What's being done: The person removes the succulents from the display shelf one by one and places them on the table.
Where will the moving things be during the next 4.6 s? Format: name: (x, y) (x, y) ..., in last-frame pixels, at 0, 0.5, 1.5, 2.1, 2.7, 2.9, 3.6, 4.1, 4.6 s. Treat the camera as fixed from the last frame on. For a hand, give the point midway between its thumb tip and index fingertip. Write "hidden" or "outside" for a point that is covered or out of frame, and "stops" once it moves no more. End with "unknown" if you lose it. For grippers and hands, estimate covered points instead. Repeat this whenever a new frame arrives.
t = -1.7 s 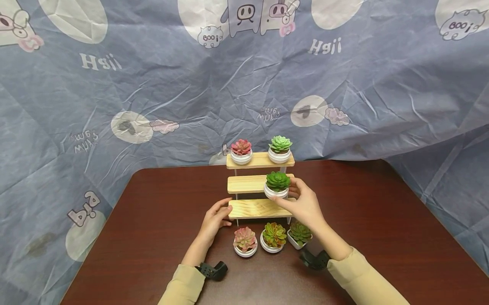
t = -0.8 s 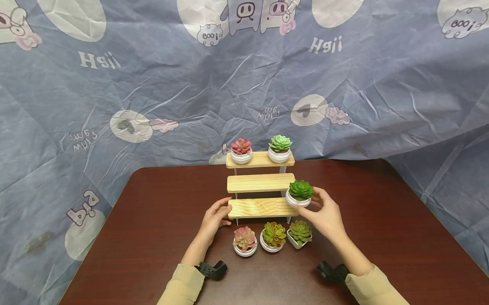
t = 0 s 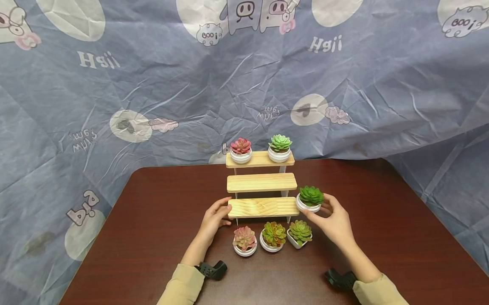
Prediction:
dark green succulent in round white pot: (309, 200) (314, 203) (314, 209) stops
right hand: (317, 203) (321, 207) (323, 212) (323, 212) (323, 211) (322, 209) (319, 198) (315, 189) (309, 178)

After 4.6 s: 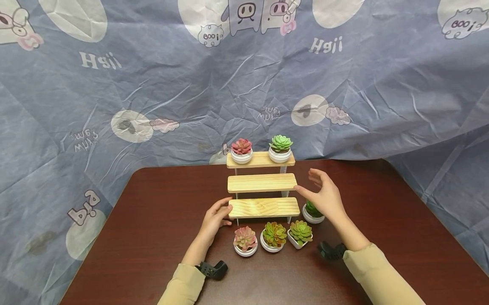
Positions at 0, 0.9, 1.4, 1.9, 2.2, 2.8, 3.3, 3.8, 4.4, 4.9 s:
light green succulent in round white pot: (280, 149) (280, 149) (280, 149) (280, 149) (280, 149) (280, 149) (283, 151) (291, 154) (302, 162) (313, 171)
right hand: (309, 178) (300, 164) (295, 158) (292, 154) (289, 153) (287, 153) (290, 155) (297, 159) (309, 166) (320, 176)

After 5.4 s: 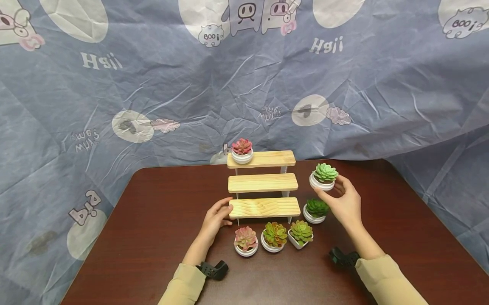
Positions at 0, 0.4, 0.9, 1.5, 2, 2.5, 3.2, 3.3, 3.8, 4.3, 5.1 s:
light green succulent in round white pot: (323, 177) (331, 182) (340, 187) (344, 194) (345, 200) (342, 204) (341, 206) stops
right hand: (331, 183) (339, 187) (347, 192) (351, 199) (352, 204) (350, 209) (349, 211) (349, 211) (349, 211) (350, 206) (347, 194)

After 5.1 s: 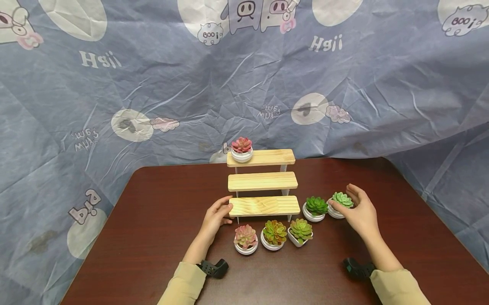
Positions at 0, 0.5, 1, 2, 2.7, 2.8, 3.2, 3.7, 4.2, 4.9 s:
right hand: (347, 192) (337, 183) (323, 175) (298, 163) (280, 159) (279, 158) (272, 156) (263, 153) (257, 152) (251, 150)

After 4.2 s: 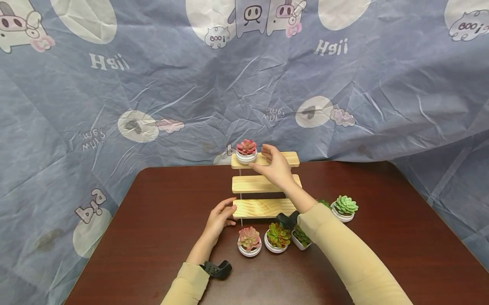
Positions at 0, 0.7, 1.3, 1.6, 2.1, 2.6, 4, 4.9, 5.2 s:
red-pink succulent in round white pot: (246, 152) (246, 152) (246, 151) (246, 152) (250, 153) (257, 156) (286, 167) (309, 179) (316, 183)
right hand: (262, 154) (255, 152) (253, 151) (253, 151) (255, 154) (263, 156) (292, 169) (315, 181) (322, 185)

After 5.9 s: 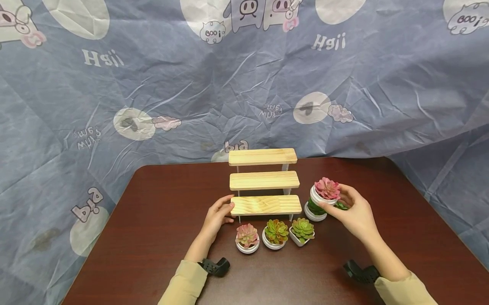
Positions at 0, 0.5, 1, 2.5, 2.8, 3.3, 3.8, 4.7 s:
red-pink succulent in round white pot: (325, 192) (329, 200) (333, 208) (333, 225) (332, 227) (330, 230) stops
right hand: (334, 195) (337, 203) (340, 211) (341, 227) (339, 229) (337, 233) (336, 234) (336, 228)

